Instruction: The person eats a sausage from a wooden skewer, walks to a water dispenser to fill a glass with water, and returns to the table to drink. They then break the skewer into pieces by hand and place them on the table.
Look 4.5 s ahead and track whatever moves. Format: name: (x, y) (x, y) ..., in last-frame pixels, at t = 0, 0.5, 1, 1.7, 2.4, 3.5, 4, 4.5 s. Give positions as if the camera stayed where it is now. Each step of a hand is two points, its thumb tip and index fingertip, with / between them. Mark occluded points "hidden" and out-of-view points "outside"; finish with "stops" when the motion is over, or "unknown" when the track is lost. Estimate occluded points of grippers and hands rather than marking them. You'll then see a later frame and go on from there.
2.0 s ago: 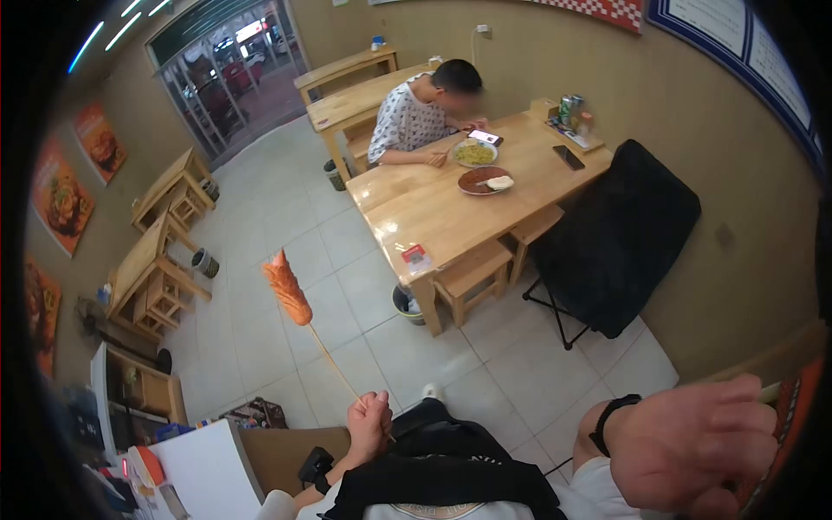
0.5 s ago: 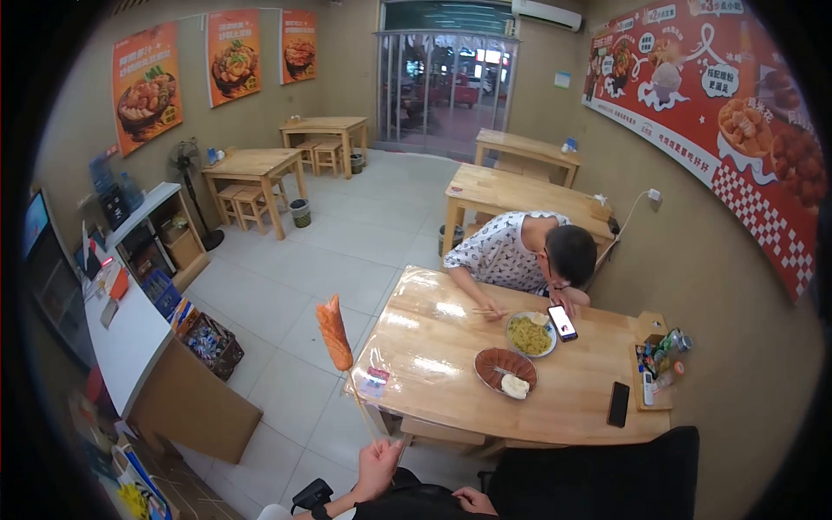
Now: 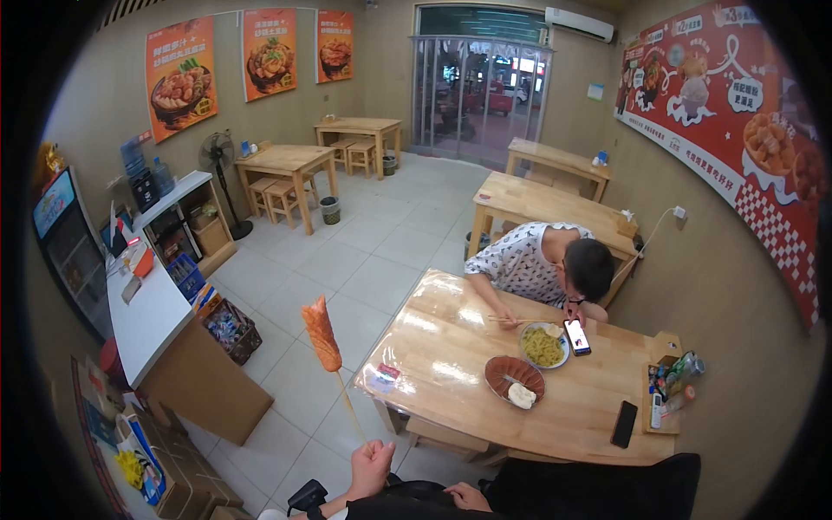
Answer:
sausage on a wooden skewer: (324, 341) (335, 323) (325, 323) (317, 327) (308, 331) (282, 342) (291, 334) (295, 331)
left hand: (392, 443)/(379, 461) (395, 430)/(378, 447) (388, 429)/(372, 446) (381, 432)/(364, 450) (374, 434)/(358, 452) (355, 440)/(343, 459) (362, 433)/(349, 451) (364, 431)/(351, 449)
right hand: (452, 494)/(445, 489) (448, 484)/(441, 479) (445, 482)/(439, 477) (442, 485)/(437, 482) (438, 484)/(436, 484) (425, 483)/(419, 481) (430, 482)/(429, 483) (433, 481)/(430, 482)

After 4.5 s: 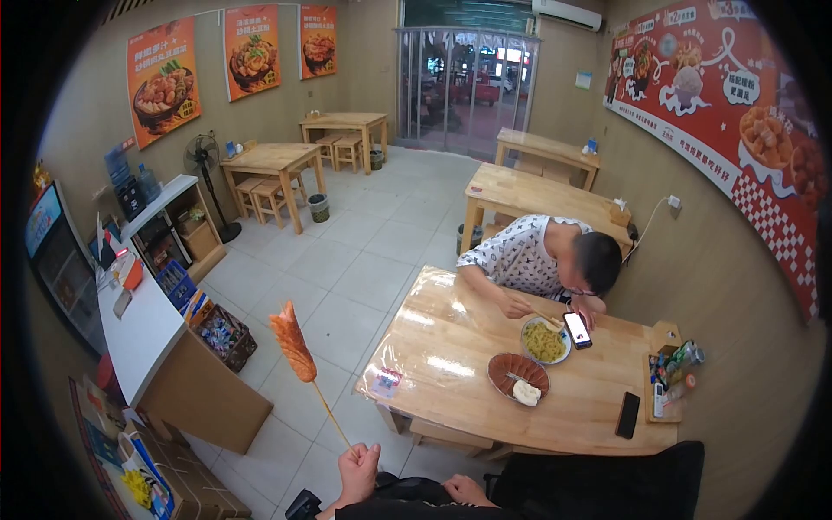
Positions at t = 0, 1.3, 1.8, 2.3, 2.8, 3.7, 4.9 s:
sausage on a wooden skewer: (295, 347) (358, 317) (351, 341) (227, 359) (172, 364) (172, 277) (161, 293)
left hand: (376, 446)/(364, 466) (356, 429)/(368, 435) (367, 455)/(383, 455) (266, 456)/(264, 434) (213, 471)/(211, 463) (150, 369)/(150, 364) (151, 331)/(149, 337)
right hand: (445, 485)/(441, 486) (444, 483)/(444, 484) (385, 487)/(375, 472) (282, 444)/(281, 445) (203, 410)/(203, 413) (178, 284)/(183, 291) (169, 260)/(181, 265)

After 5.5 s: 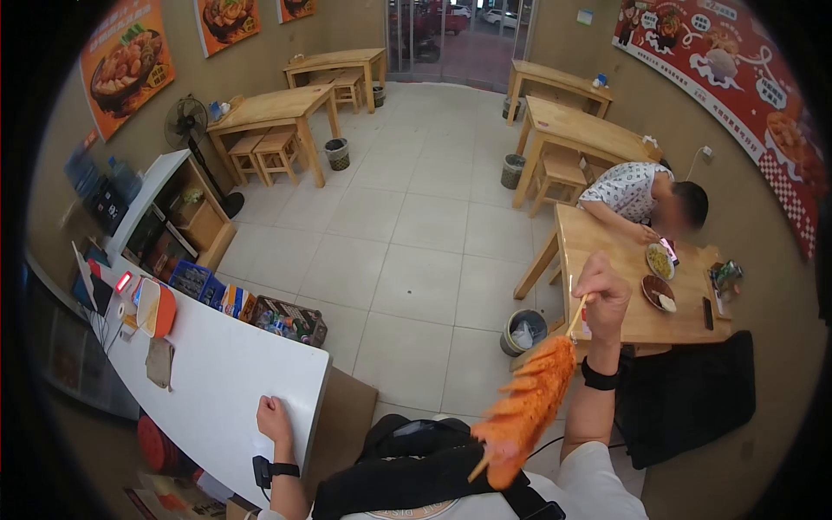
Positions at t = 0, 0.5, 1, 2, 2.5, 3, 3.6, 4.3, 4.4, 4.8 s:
sausage on a wooden skewer: (530, 403) (541, 285) (590, 447) (605, 498) (597, 500) (591, 498) (593, 478) (588, 455) (585, 459) (599, 452)
left hand: (272, 399)/(274, 412) (290, 396)/(290, 409) stops
right hand: (585, 299)/(574, 293) (619, 289)/(622, 289) (651, 344)/(636, 333) (651, 384)/(634, 369) (642, 369)/(628, 357) (638, 353)/(621, 345) (632, 354)/(616, 345) (622, 349)/(605, 344) stops

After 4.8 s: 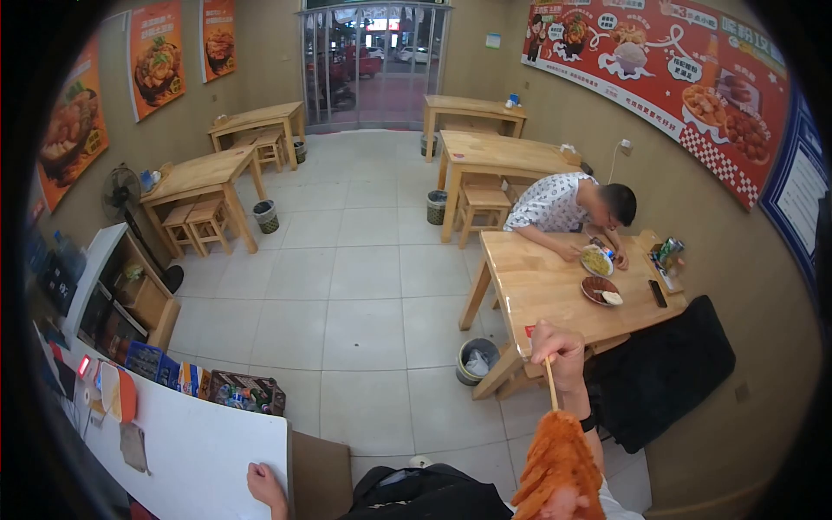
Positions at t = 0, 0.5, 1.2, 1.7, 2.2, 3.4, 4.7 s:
sausage on a wooden skewer: (559, 463) (545, 465) (500, 443) (438, 337) (465, 303) (472, 278) (530, 357)
left hand: (260, 467)/(262, 478) (260, 466)/(262, 477) (260, 464)/(262, 475) (260, 466)/(264, 478) (260, 447)/(268, 459) (315, 444)/(316, 428) (277, 406)/(276, 404)
right hand: (549, 361)/(532, 362) (543, 363)/(527, 363) (520, 354)/(511, 355) (489, 347)/(486, 350) (480, 343)/(478, 347) (451, 345)/(451, 349) (562, 356)/(557, 359)

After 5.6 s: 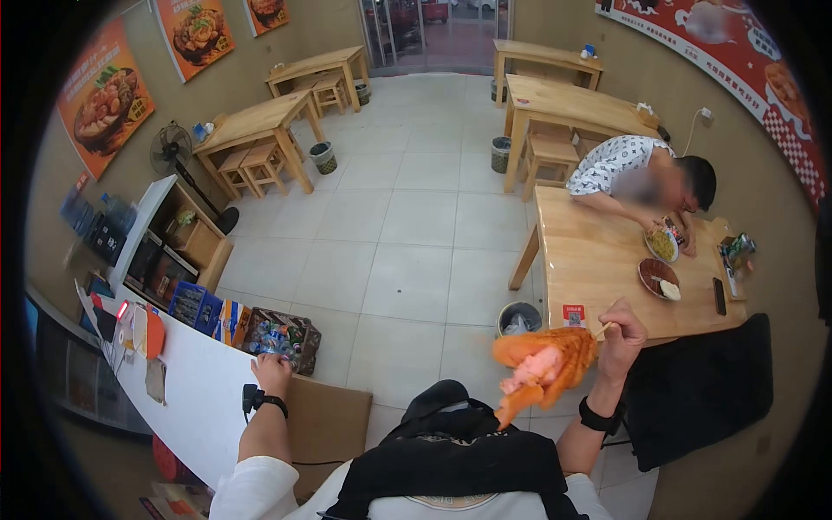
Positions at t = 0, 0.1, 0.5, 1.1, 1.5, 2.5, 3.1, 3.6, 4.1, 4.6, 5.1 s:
sausage on a wooden skewer: (546, 367) (549, 382) (564, 408) (586, 465) (588, 508) (587, 485) (585, 468) (584, 454) (605, 440) (597, 431) (571, 422)
right hand: (605, 329)/(599, 320) (605, 331)/(598, 321) (599, 334)/(588, 325) (616, 367)/(598, 359) (628, 377)/(610, 365) (614, 358)/(596, 349) (604, 342)/(589, 335) (597, 344)/(581, 338) (596, 340)/(580, 339) (591, 342)/(576, 338) (587, 340)/(571, 335)

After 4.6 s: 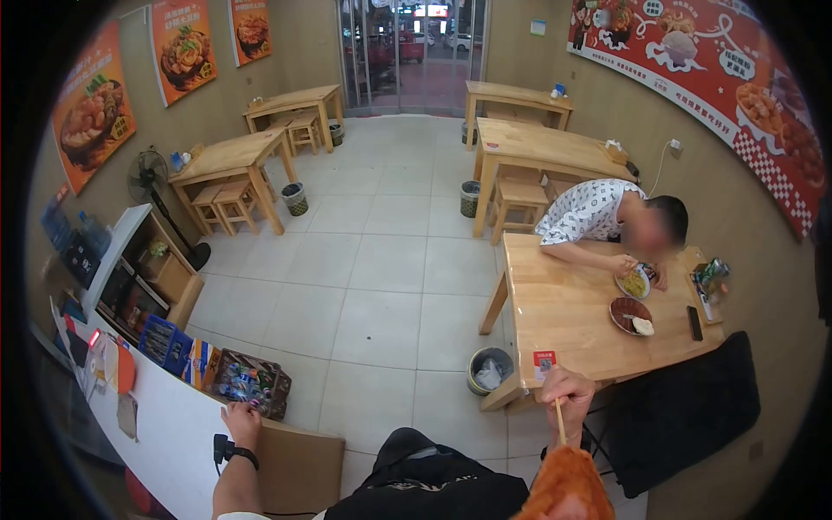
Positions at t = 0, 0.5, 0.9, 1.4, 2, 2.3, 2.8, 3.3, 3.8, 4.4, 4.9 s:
sausage on a wooden skewer: (568, 484) (542, 477) (529, 372) (485, 286) (394, 201) (330, 164) (287, 163) (265, 147) (260, 141) (320, 131) (386, 165)
left hand: (251, 412)/(251, 412) (253, 411)/(252, 412) (253, 411)/(252, 412) (252, 413)/(251, 413) (252, 412)/(251, 412) (252, 412)/(251, 410) (246, 382)/(245, 386) (273, 204)/(273, 204) (300, 153)/(300, 149) (326, 159)/(329, 159) (365, 217)/(369, 221)
right hand: (558, 403)/(544, 398) (555, 400)/(539, 394) (558, 377)/(542, 377) (521, 347)/(516, 348) (422, 259)/(419, 264) (351, 210)/(350, 215) (304, 186)/(303, 189) (298, 142)/(297, 142) (302, 149)/(302, 147) (334, 169)/(341, 164) (391, 296)/(391, 299)

